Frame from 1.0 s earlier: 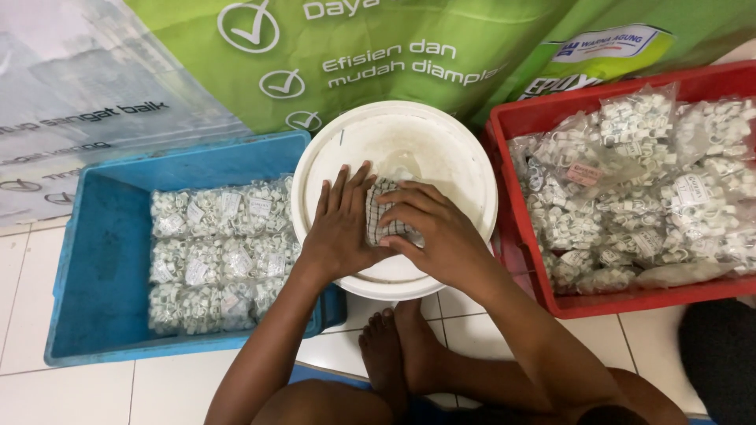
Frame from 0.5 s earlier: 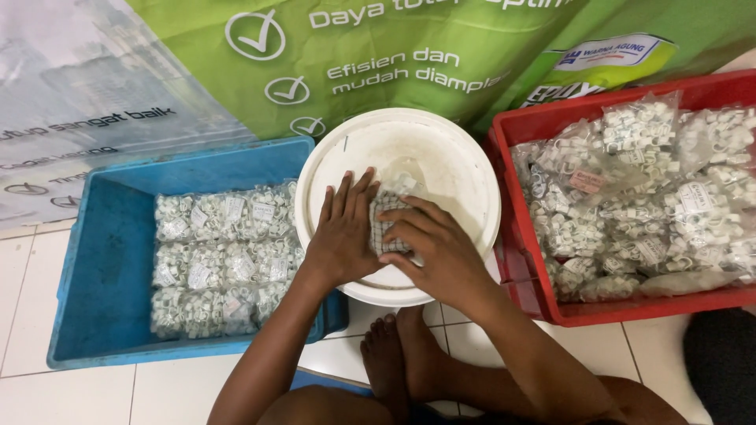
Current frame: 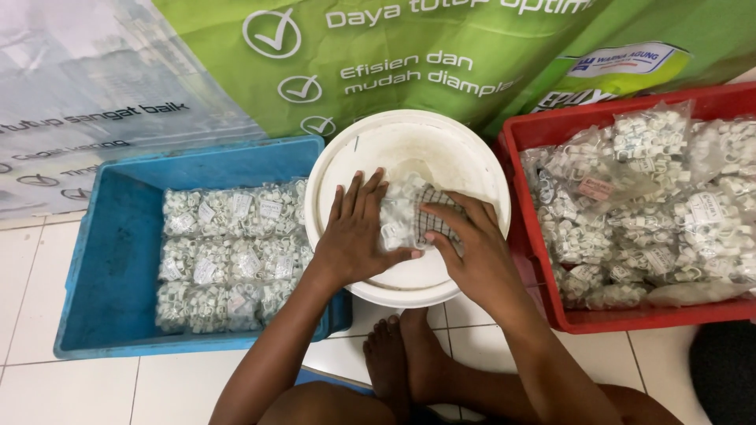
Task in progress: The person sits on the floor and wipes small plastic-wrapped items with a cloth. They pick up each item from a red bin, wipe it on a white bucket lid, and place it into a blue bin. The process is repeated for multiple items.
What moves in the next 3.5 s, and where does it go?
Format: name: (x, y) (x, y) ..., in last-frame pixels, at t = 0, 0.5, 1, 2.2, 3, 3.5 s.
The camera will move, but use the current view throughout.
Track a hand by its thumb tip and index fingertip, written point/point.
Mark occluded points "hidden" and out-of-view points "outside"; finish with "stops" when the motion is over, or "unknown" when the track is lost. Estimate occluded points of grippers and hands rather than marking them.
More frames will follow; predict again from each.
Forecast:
grey checked cloth: (439, 217) (417, 227) (412, 216) (426, 210) (465, 194) (476, 183)
left hand: (424, 256)/(387, 187) (417, 256)/(386, 188) (418, 254)/(385, 188) (419, 243)/(405, 186) (413, 238)/(400, 196) (412, 232)/(375, 202)
right hand: (430, 233)/(421, 205) (409, 241)/(401, 217) (406, 224)/(406, 201) (433, 244)/(416, 183) (458, 200)/(479, 156) (463, 199)/(492, 159)

